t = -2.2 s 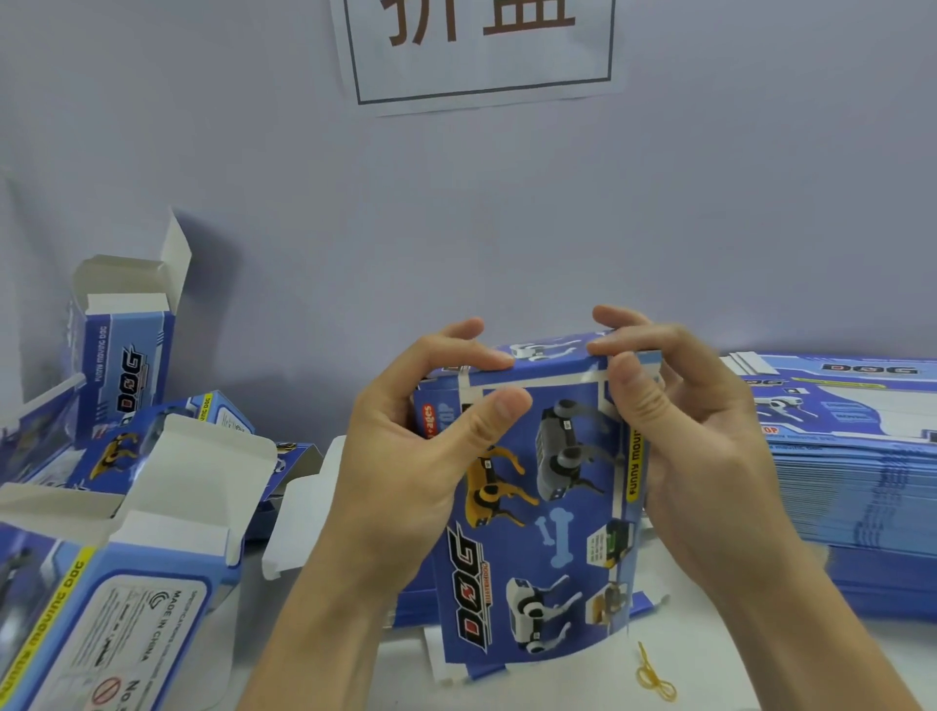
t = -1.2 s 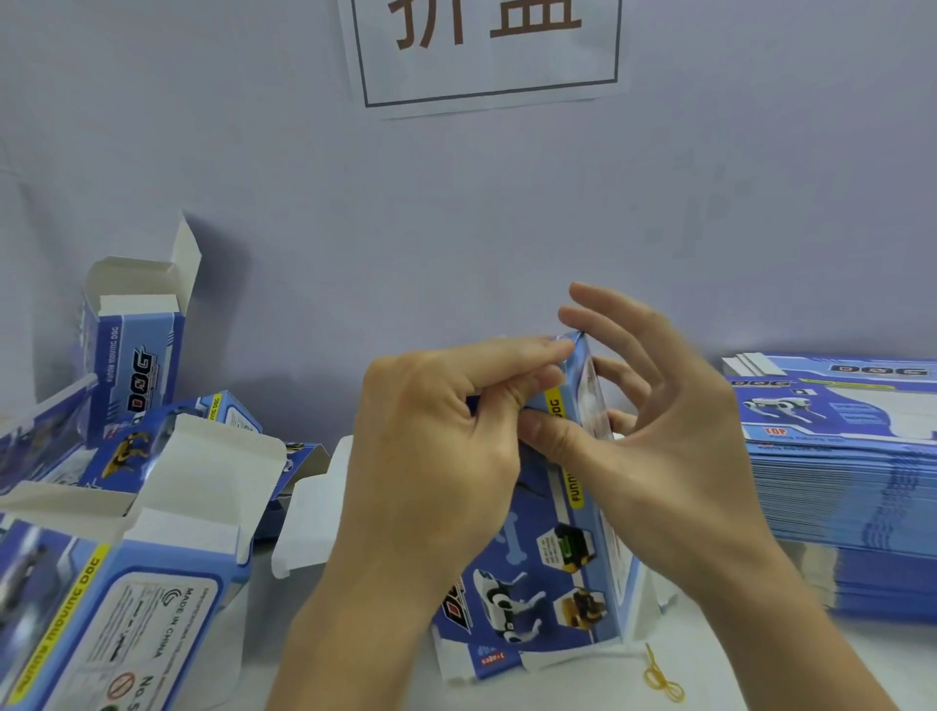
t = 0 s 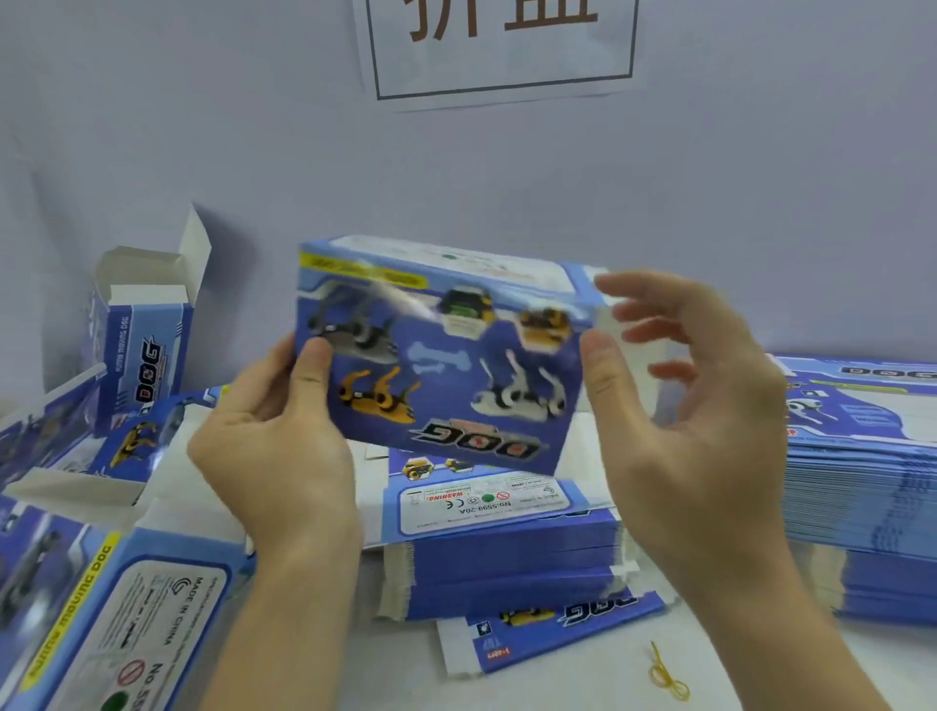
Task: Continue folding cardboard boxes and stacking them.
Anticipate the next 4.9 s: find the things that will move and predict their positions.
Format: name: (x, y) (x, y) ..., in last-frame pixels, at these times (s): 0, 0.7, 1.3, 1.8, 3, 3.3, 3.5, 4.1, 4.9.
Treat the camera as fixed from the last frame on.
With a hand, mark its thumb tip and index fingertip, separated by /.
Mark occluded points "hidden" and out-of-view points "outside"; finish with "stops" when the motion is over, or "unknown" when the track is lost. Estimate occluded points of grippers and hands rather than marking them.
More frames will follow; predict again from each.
blue robot dog toy box: (447, 356) (631, 350) (555, 529) (541, 527) (540, 536) (541, 552) (584, 537) (652, 590) (649, 600)
left hand: (310, 338)/(294, 324) (523, 419)/(521, 431) (500, 382)/(449, 319) (448, 346)/(505, 385) (424, 396)/(461, 411) (410, 335)/(467, 356) (431, 327)/(474, 343) (507, 421)/(523, 416) (511, 409)/(515, 388)
right hand: (590, 335)/(593, 292) (646, 350)/(761, 300) (573, 448)/(580, 353) (600, 349)/(543, 381) (640, 394)/(583, 407) (603, 374)/(557, 342) (650, 338)/(614, 288) (612, 391)/(581, 405) (619, 419)/(598, 382)

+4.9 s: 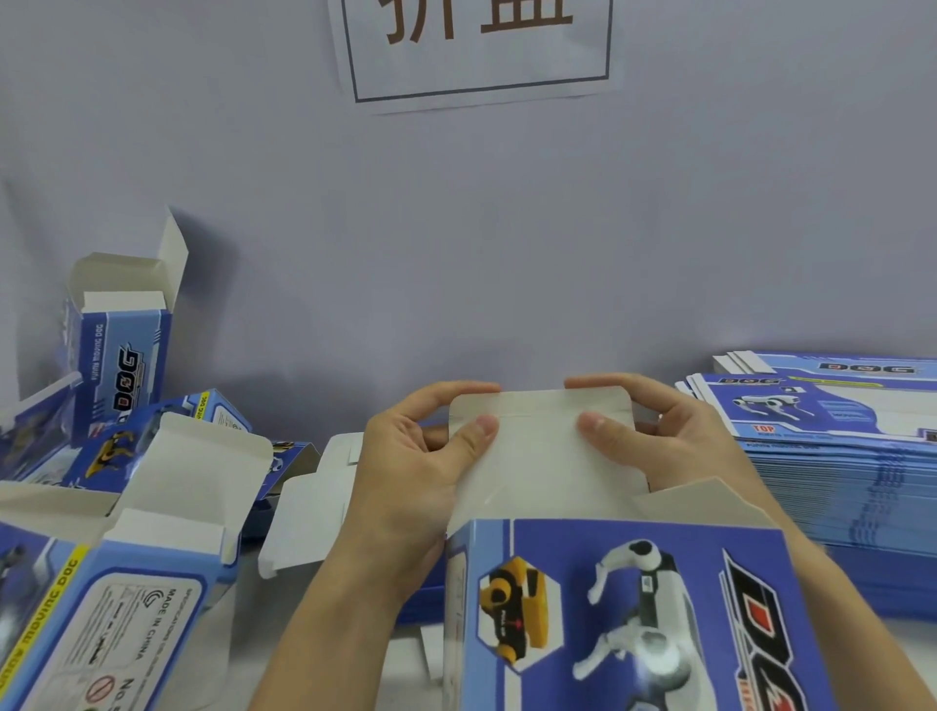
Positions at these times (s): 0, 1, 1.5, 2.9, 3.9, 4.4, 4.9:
blue robot dog toy box: (622, 601) (635, 565) hidden hidden hidden hidden hidden
blue robot dog toy box: hidden (429, 456) (429, 456) (533, 417) (527, 388) (562, 352) (498, 391)
left hand: (487, 412)/(491, 391) (521, 617)/(549, 496) (477, 414)/(427, 349) (531, 505)/(545, 365) (524, 423)/(475, 387) (521, 448)/(516, 342) (463, 344)/(470, 335)
right hand: (591, 420)/(571, 383) (739, 368)/(701, 338) (696, 394)/(655, 369) (570, 474)/(538, 408) (560, 392)/(561, 371) (573, 371)/(550, 409) (565, 455)/(532, 415)

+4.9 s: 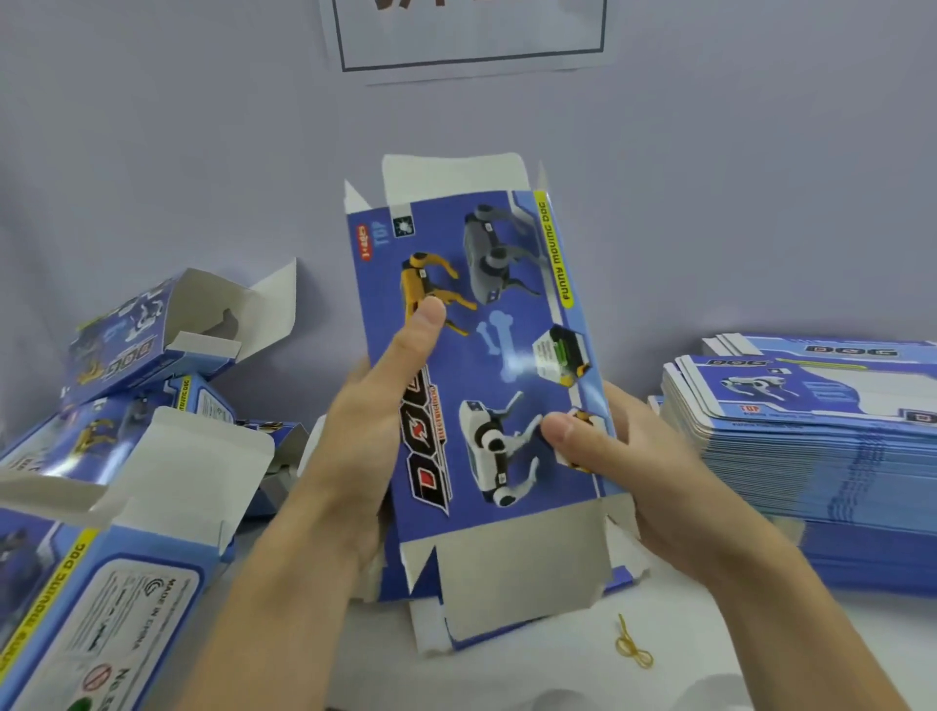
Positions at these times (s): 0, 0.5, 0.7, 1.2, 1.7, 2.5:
blue robot dog toy box: (486, 367) (560, 453) (531, 469) (512, 470) (500, 480) (513, 507)
left hand: (451, 318)/(459, 313) (523, 405)/(531, 377) (508, 351)/(512, 351) (482, 369)/(414, 268) (470, 327)/(475, 332) (430, 338)/(432, 263)
right hand: (553, 432)/(521, 394) (630, 336)/(628, 308) (595, 342)/(606, 300) (567, 357)/(609, 264) (557, 361)/(555, 321) (612, 355)/(588, 284)

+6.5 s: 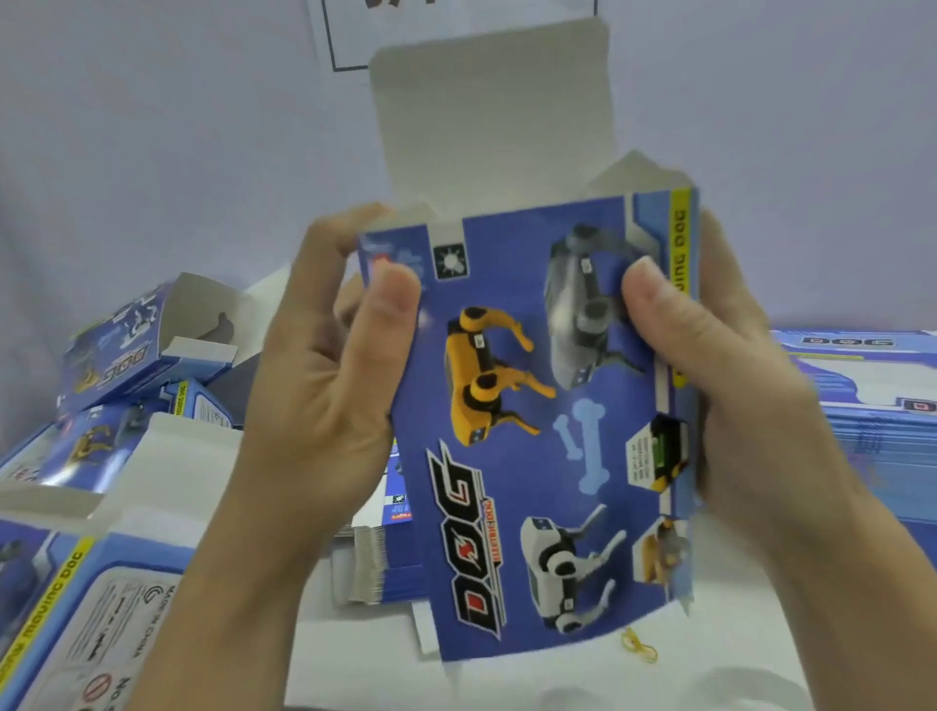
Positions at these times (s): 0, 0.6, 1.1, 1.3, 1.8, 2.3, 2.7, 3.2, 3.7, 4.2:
blue robot dog toy box: hidden (512, 472) (499, 497) (506, 497) (503, 484) (504, 484) (506, 483) (517, 489) (509, 486) (522, 486)

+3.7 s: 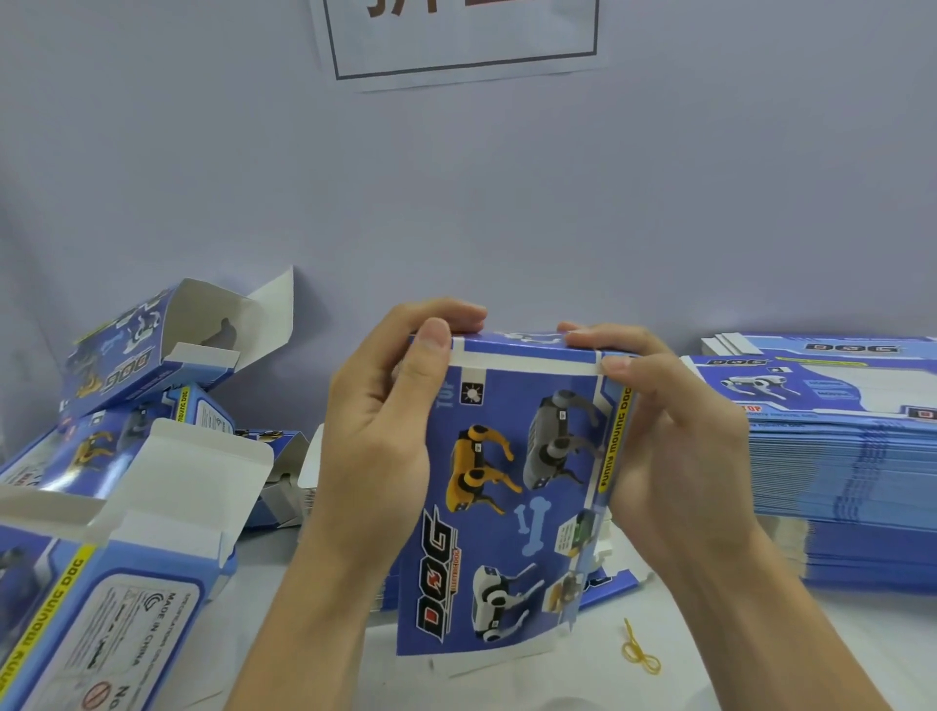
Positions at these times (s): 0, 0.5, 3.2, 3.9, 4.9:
blue robot dog toy box: (509, 495) (522, 496) (430, 319) (555, 375) (529, 501)
left hand: (432, 324)/(490, 325) (517, 376)/(505, 329) (307, 329)/(317, 343) (391, 337)/(443, 350) (496, 331)/(483, 334)
right hand: (600, 372)/(575, 353) (611, 363)/(577, 349) (512, 325)/(529, 347) (605, 321)/(668, 280) (538, 391)/(547, 315)

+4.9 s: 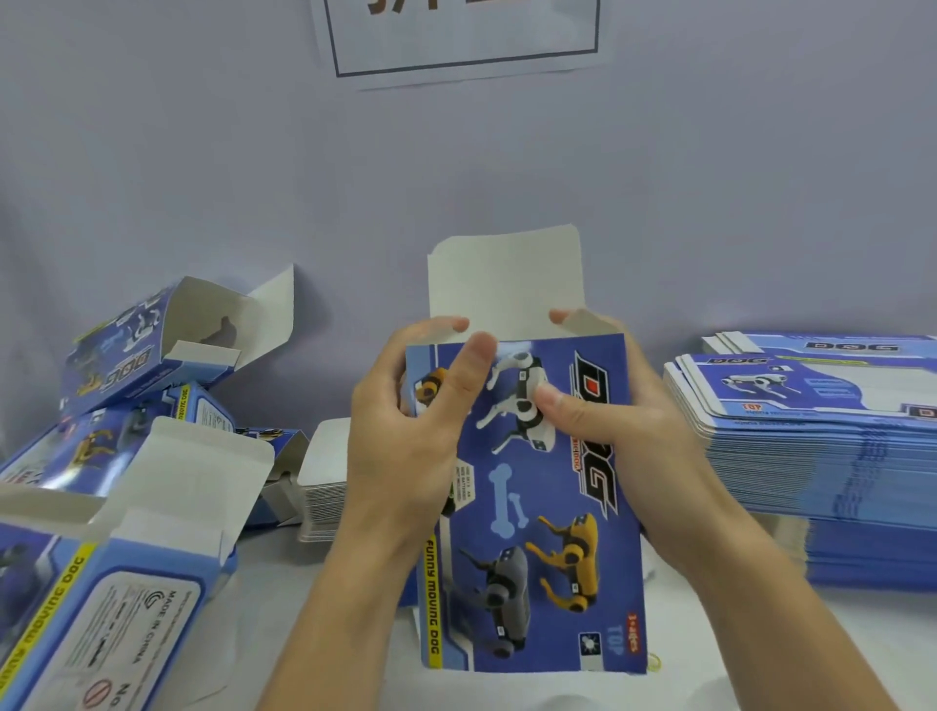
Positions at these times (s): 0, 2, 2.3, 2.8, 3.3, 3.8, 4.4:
blue robot dog toy box: (530, 498) (595, 573) (611, 581) (627, 566) (626, 549) (48, 91) hidden
left hand: (497, 329)/(484, 332) (468, 418)/(479, 401) (486, 401)/(493, 396) (482, 415)/(494, 410) (519, 599)/(547, 497) (460, 366)/(398, 328) (492, 508)/(484, 478)
right hand: (540, 388)/(548, 313) (558, 380)/(550, 410) (564, 389)/(561, 395) (572, 430)/(556, 418) (683, 370)/(690, 334) (685, 385)/(661, 366) (595, 425)/(565, 422)

